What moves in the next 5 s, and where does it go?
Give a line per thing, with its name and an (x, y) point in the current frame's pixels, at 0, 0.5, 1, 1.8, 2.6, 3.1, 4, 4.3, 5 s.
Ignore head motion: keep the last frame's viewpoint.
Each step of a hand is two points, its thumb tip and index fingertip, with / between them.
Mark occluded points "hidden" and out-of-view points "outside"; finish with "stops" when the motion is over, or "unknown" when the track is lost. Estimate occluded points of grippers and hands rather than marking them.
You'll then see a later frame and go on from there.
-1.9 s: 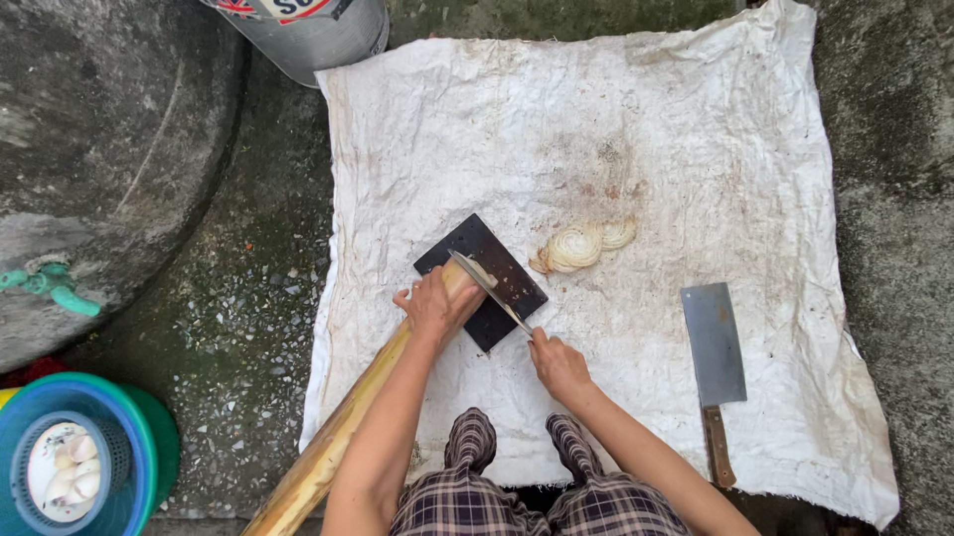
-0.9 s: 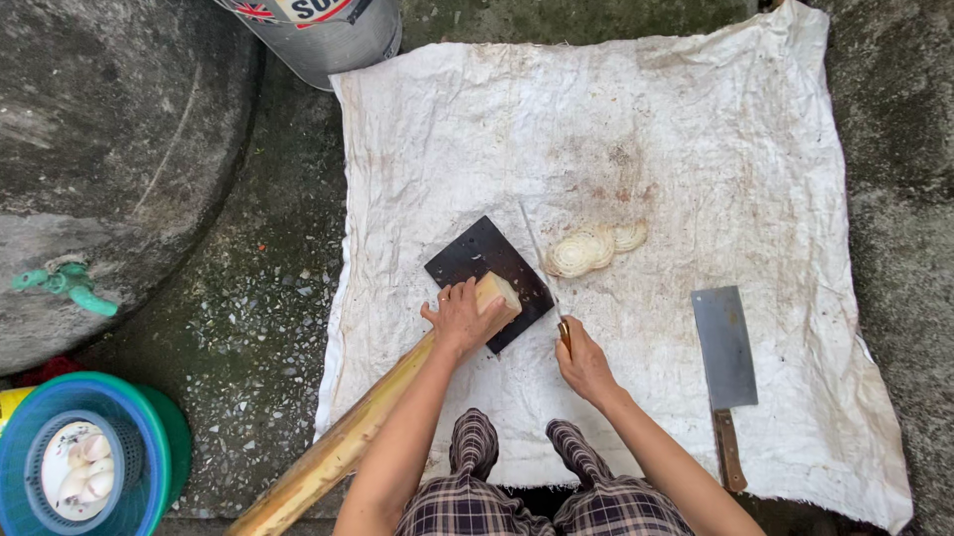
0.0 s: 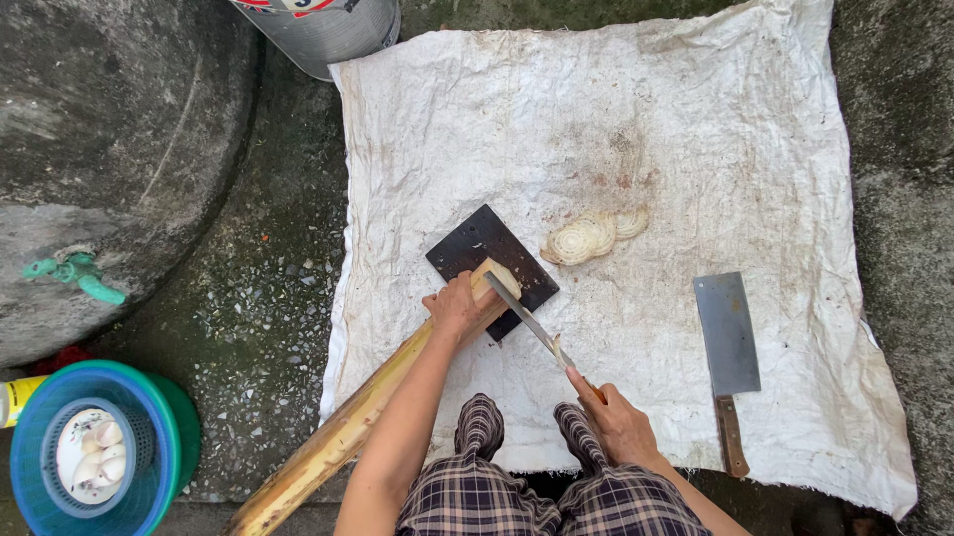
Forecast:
narrow knife with orange-brown handle: (543, 335) (521, 297) (543, 342) (519, 309) (536, 332) (497, 278) (565, 295) (553, 280) (539, 310)
left hand: (500, 291)/(471, 274) (508, 297)/(474, 280) (497, 294)/(474, 278) (501, 295)/(475, 274) (487, 294)/(475, 277) (502, 300)/(473, 284) (485, 335)/(469, 284) (475, 336)/(461, 277) (497, 294)/(468, 265)
right hand: (588, 413)/(571, 372) (555, 360)/(546, 326) (589, 414)/(578, 376) (566, 377)/(540, 337) (587, 402)/(571, 365) (539, 339)/(517, 301) (588, 341)/(596, 343) (580, 339)/(588, 316) (568, 367)/(567, 356)

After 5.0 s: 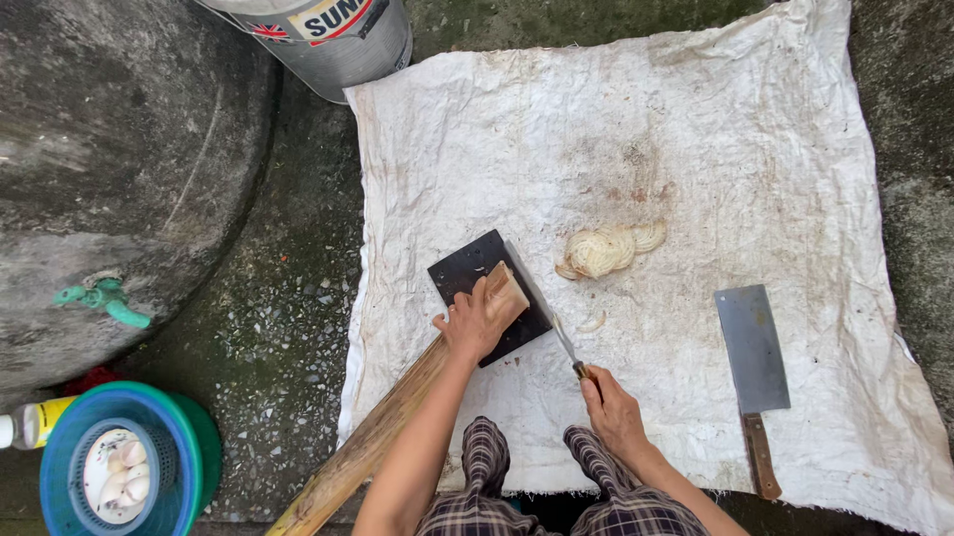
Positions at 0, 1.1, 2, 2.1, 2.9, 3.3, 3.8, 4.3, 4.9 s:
narrow knife with orange-brown handle: (555, 325) (518, 278) (545, 323) (533, 307) (536, 297) (559, 333) (540, 320) (560, 331) (561, 329)
right hand: (586, 382)/(585, 370) (547, 315)/(545, 298) (589, 378)/(584, 352) (572, 356)/(568, 333) (572, 338)/(570, 322) (604, 385)/(597, 360) (580, 370)/(576, 347) (600, 383)/(596, 360) (598, 372)/(592, 350)

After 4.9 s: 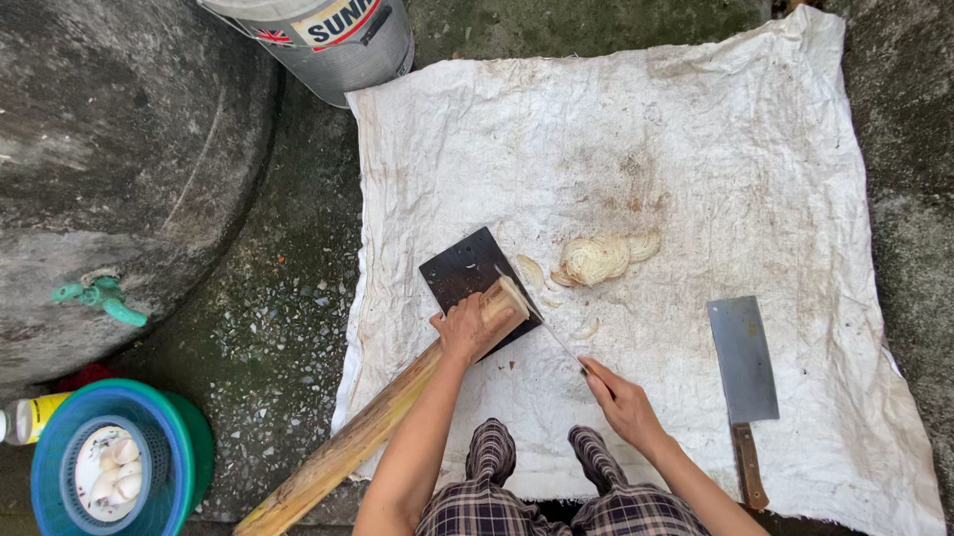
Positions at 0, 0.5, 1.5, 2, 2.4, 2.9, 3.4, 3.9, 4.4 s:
narrow knife with orange-brown handle: (556, 335) (556, 354) (521, 303) (553, 299) (559, 359) (527, 320) (544, 334) (520, 298) (543, 312)
right hand: (591, 379)/(586, 357) (599, 411)/(594, 383) (556, 351)/(555, 332) (577, 343)/(574, 331) (607, 419)/(600, 390) (564, 373)/(562, 350) (589, 394)/(586, 372) (551, 338)/(550, 320) (569, 365)/(568, 355)

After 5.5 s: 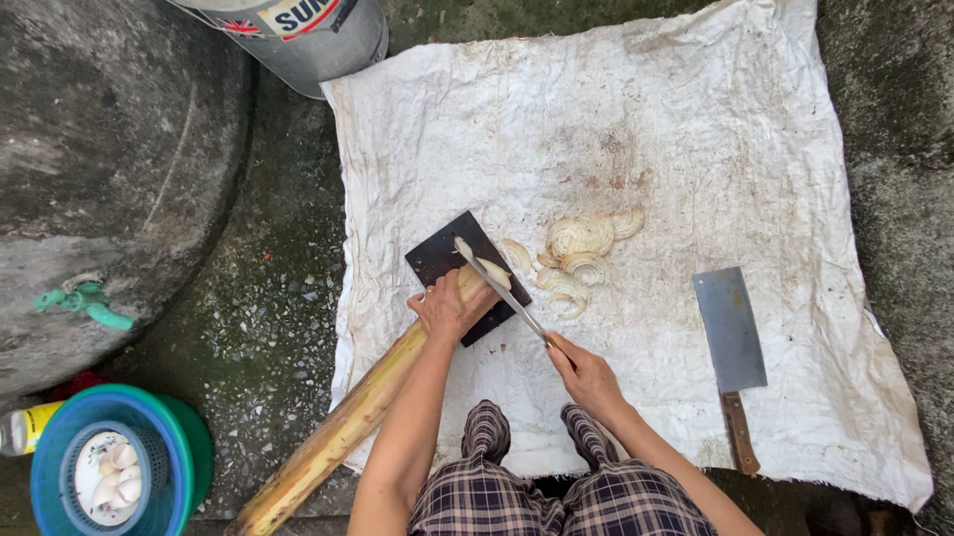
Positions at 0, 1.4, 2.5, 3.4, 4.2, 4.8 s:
narrow knife with orange-brown handle: (513, 302) (535, 324) (511, 291) (534, 331) (537, 332) (500, 287)
right hand: (554, 355)/(551, 337) (581, 376)/(574, 353) (540, 332)/(537, 315) (578, 381)/(572, 358) (583, 386)/(578, 361) (535, 333)/(532, 318)

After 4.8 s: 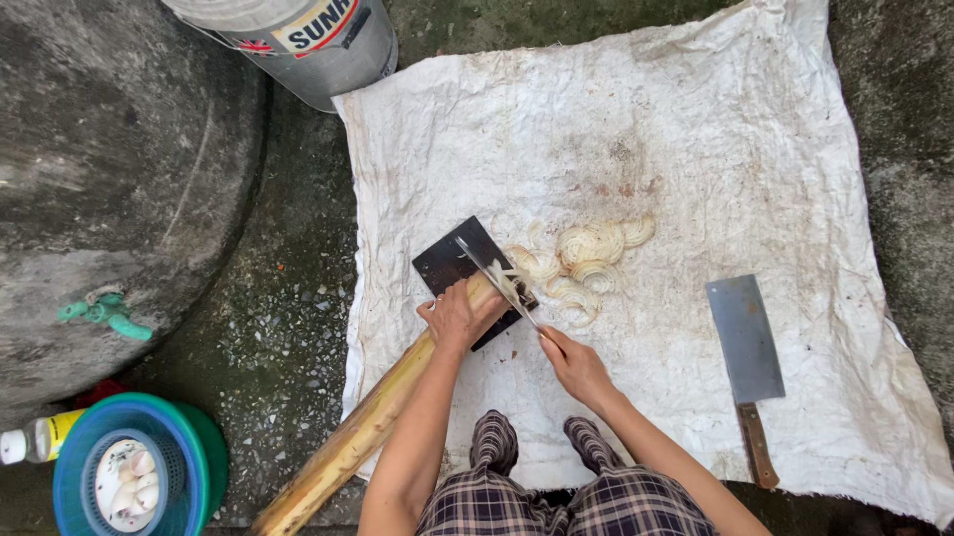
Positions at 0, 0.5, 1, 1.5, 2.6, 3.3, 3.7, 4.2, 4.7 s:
narrow knife with orange-brown handle: (510, 295) (525, 306) (541, 321) (523, 282) (548, 325) (513, 294) (545, 323) (539, 323) (532, 317)
left hand: (500, 299)/(467, 281) (490, 290)/(461, 274) (491, 289)/(463, 277) (491, 289)/(464, 276) (499, 296)/(473, 286) (515, 310)/(475, 288) stops
right hand: (545, 341)/(542, 326) (559, 349)/(556, 332) (576, 366)/(575, 351) (557, 322)/(554, 306) (596, 377)/(590, 352) (552, 338)/(549, 321) (585, 371)/(581, 355) (585, 375)/(580, 353) (575, 369)/(571, 350)

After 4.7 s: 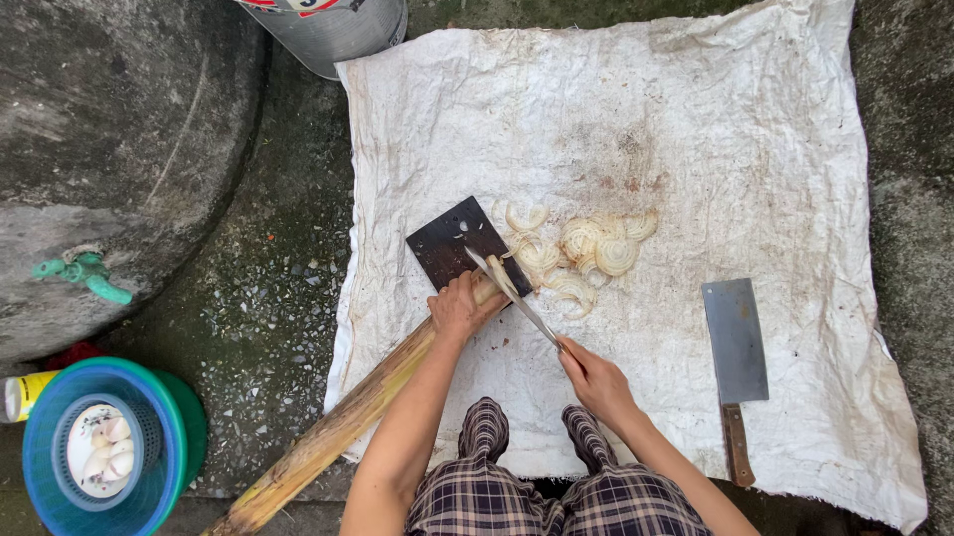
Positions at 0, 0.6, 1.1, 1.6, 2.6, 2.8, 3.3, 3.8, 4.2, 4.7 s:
narrow knife with orange-brown handle: (525, 307) (534, 312) (549, 286) (547, 336) (519, 297) (532, 308) (562, 285) (596, 284) stops
left hand: (506, 300)/(471, 275) (506, 296)/(467, 274) (507, 299)/(467, 273) (500, 295)/(466, 272) (505, 295)/(470, 278) (508, 297)/(470, 274) (502, 293)/(464, 273) (482, 314)/(450, 274) (488, 318)/(457, 279) (485, 319)/(455, 283)
right hand: (564, 361)/(561, 342) (572, 363)/(570, 344) (573, 331)/(568, 320) (590, 392)/(584, 366) (554, 345)/(553, 327) (563, 352)/(561, 335) (578, 327)/(571, 320) (542, 322)/(551, 292) (501, 289)/(517, 296) (507, 294)/(516, 284)

